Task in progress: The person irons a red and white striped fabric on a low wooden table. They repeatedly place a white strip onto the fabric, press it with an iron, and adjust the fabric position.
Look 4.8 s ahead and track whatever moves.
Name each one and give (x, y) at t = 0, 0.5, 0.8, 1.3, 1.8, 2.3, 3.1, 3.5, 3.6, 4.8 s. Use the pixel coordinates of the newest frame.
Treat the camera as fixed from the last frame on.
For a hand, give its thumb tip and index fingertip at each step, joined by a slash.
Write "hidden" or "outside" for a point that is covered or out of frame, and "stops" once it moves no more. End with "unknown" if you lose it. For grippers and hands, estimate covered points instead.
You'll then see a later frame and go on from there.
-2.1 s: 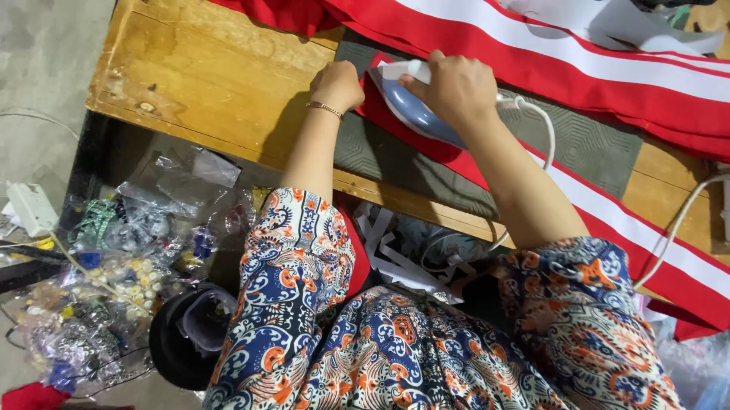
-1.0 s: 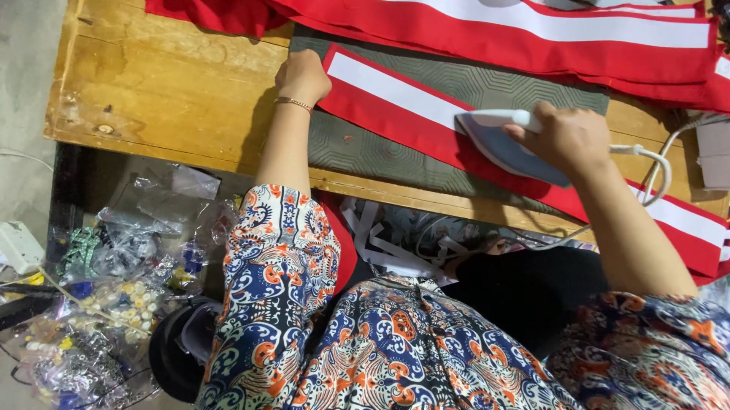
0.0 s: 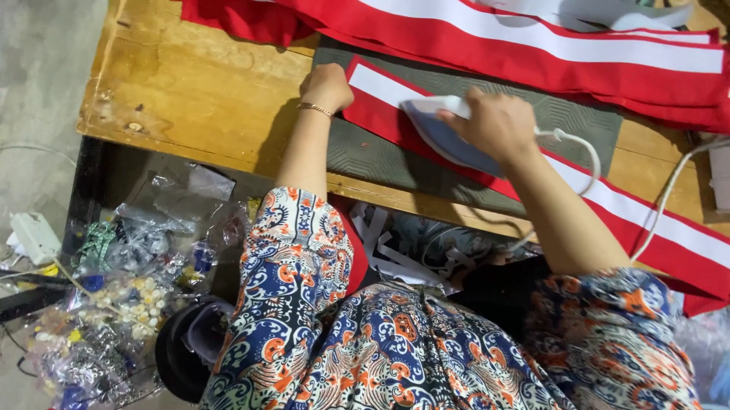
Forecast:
blue and white iron: (454, 134) (461, 131) (390, 94) (459, 136) (431, 115) (427, 112) (511, 154) (449, 128) (436, 121) (392, 105)
red fabric strip with white stripe: (547, 182) (559, 185) (539, 177) (558, 186) (540, 164) (544, 172) (548, 194) (554, 184) (550, 181) (540, 168)
left hand: (337, 95)/(339, 92) (331, 99)/(334, 101) (330, 104)/(329, 97) (329, 99)/(334, 101) (324, 102)/(333, 105) (340, 92)/(337, 96) (359, 85)/(360, 92) (356, 87)/(349, 90) (363, 88)/(360, 93) (313, 96)/(320, 97)
right hand: (439, 113)/(476, 110) (447, 111)/(482, 107) (369, 71)/(403, 62) (446, 116)/(484, 114) (416, 96)/(453, 89) (411, 91)/(443, 84) (505, 139)/(548, 135) (438, 111)/(475, 104) (420, 104)/(459, 96) (376, 86)/(409, 70)

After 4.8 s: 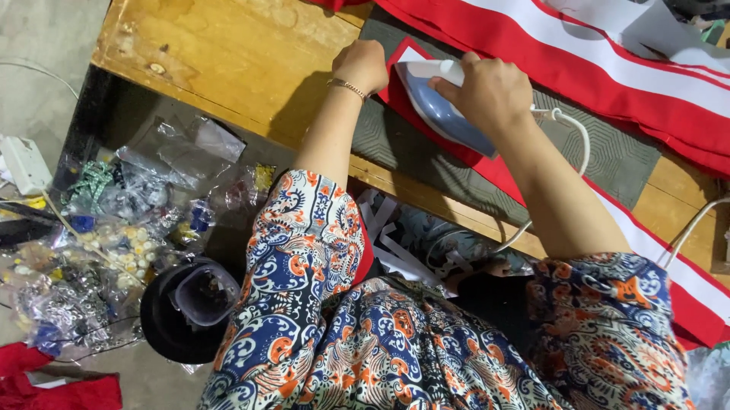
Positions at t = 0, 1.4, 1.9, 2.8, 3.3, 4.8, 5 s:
blue and white iron: (445, 106) (453, 91) (449, 92) (467, 105) (535, 153) (463, 102) (462, 101)
red fabric strip with white stripe: (587, 205) (591, 199) (585, 196) (596, 204) (580, 214) (611, 208) (603, 204)
right hand: (434, 83)/(471, 72) (443, 58)/(481, 56) (437, 59)/(477, 57) (459, 77)/(498, 73) (535, 134)/(564, 116) (453, 74)/(487, 64) (453, 72)/(486, 62)

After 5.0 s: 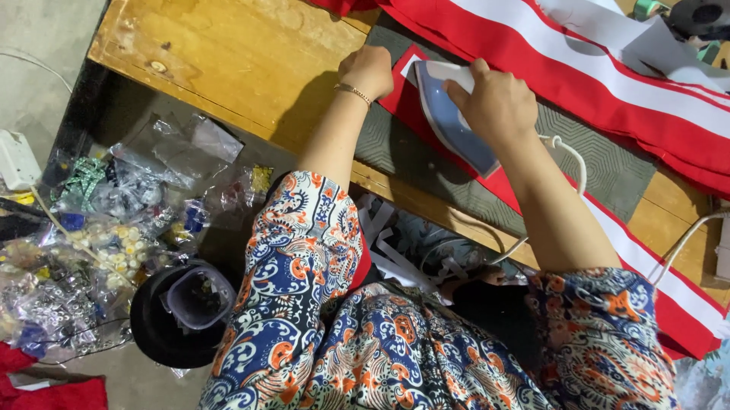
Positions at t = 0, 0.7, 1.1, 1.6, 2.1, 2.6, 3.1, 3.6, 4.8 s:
blue and white iron: (454, 114) (455, 113) (469, 107) (531, 159) (490, 125) (522, 122) (608, 208) (557, 152) outside
red fabric strip with white stripe: (587, 219) (581, 210) (585, 214) (551, 216) (587, 218) (604, 227) (566, 222) (581, 224) (552, 191)
left hand: (369, 83)/(379, 87) (371, 81)/(379, 85) (364, 83)/(375, 86) (369, 80)/(378, 85) (369, 80)/(377, 85) (373, 80)/(379, 84) (377, 79)/(384, 84) (380, 81)/(389, 80) (382, 68)/(366, 68)
right hand: (446, 85)/(478, 77) (439, 83)/(471, 71) (449, 74)/(478, 66) (493, 122)/(522, 110) (447, 88)/(475, 76) (473, 85)/(501, 73) (584, 186)/(612, 176) (486, 98)/(516, 91) (652, 183)/(689, 182)

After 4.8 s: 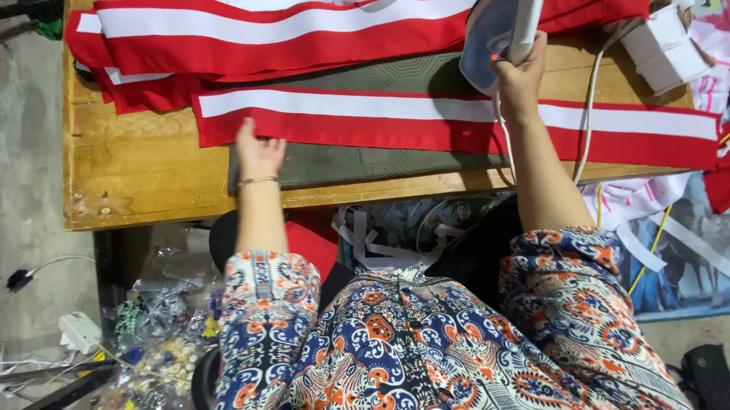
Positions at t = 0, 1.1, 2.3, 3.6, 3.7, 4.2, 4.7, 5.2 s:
blue and white iron: (500, 43) (544, 64) stops
red fabric strip with white stripe: (456, 120) (429, 128) outside (300, 64) (304, 63) (311, 55) (340, 36) (339, 31)
left hand: (249, 119)/(250, 126) (236, 93)/(247, 95) (75, 18)/(59, 19) (149, 91)/(116, 88) (140, 93)/(103, 90) (160, 100)/(140, 103) (156, 94)/(141, 94) (137, 91)/(119, 92)
right hand: (495, 63)/(517, 43) (479, 97)/(486, 107) unknown

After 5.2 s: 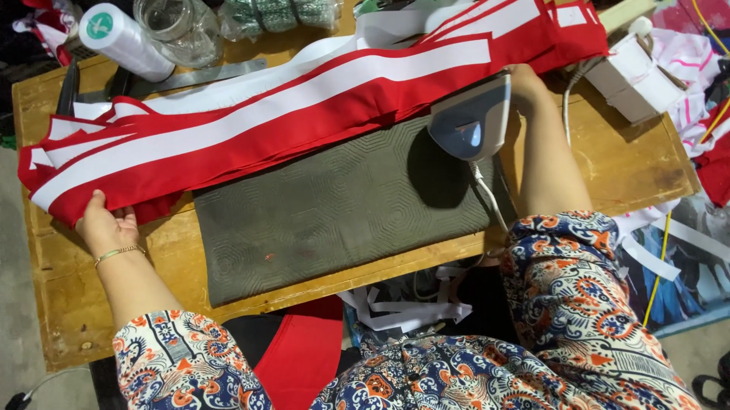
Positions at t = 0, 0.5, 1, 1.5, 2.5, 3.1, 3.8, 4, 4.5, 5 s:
blue and white iron: (471, 117) (471, 117) (471, 117) (503, 72) hidden (526, 53) stops
red fabric strip with white stripe: (274, 122) (293, 116) (255, 118) stops
plain red fabric strip: (302, 347) (302, 347) (302, 347) (285, 323) (275, 306) (287, 268) (299, 257) (292, 313) (260, 226) (242, 139)
left hand: (103, 193)/(86, 196) (115, 188)/(102, 189) (208, 205)/(196, 228) (299, 297)/(283, 285) (287, 259)/(282, 258) (289, 236)/(286, 224) (281, 237)/(294, 225) (318, 251)/(332, 239) (197, 244)/(205, 234) unknown
right hand: (493, 88)/(492, 86) (554, 32)/(562, 33) (507, 121)/(499, 99) (508, 88)/(512, 80) unknown

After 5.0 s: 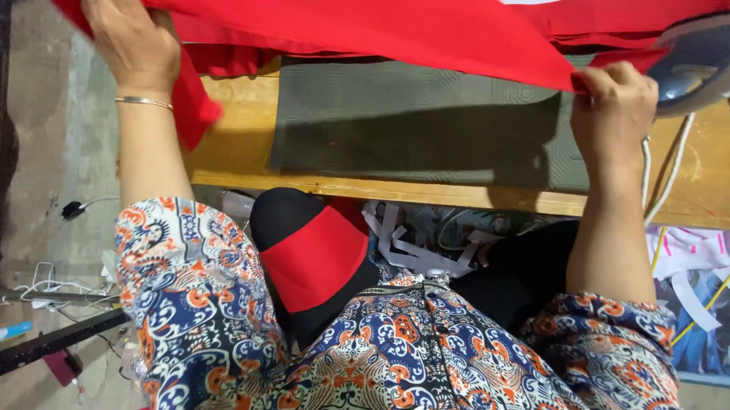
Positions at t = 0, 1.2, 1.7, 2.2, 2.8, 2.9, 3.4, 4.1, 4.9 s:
plain red fabric strip: (365, 28) (386, 99) (389, 82) (421, 85) stops
white strip: hidden hidden hidden outside (444, 7) (449, 23) (444, 51) (422, 94) (425, 85)
right hand: (585, 87)/(572, 75) (576, 116)/(584, 110) (537, 102)/(556, 88) (531, 87)/(547, 83) (490, 74)/(504, 39) (481, 83)/(502, 33) (565, 40)/(557, 28) (551, 75)/(556, 80) (603, 100)/(605, 94)

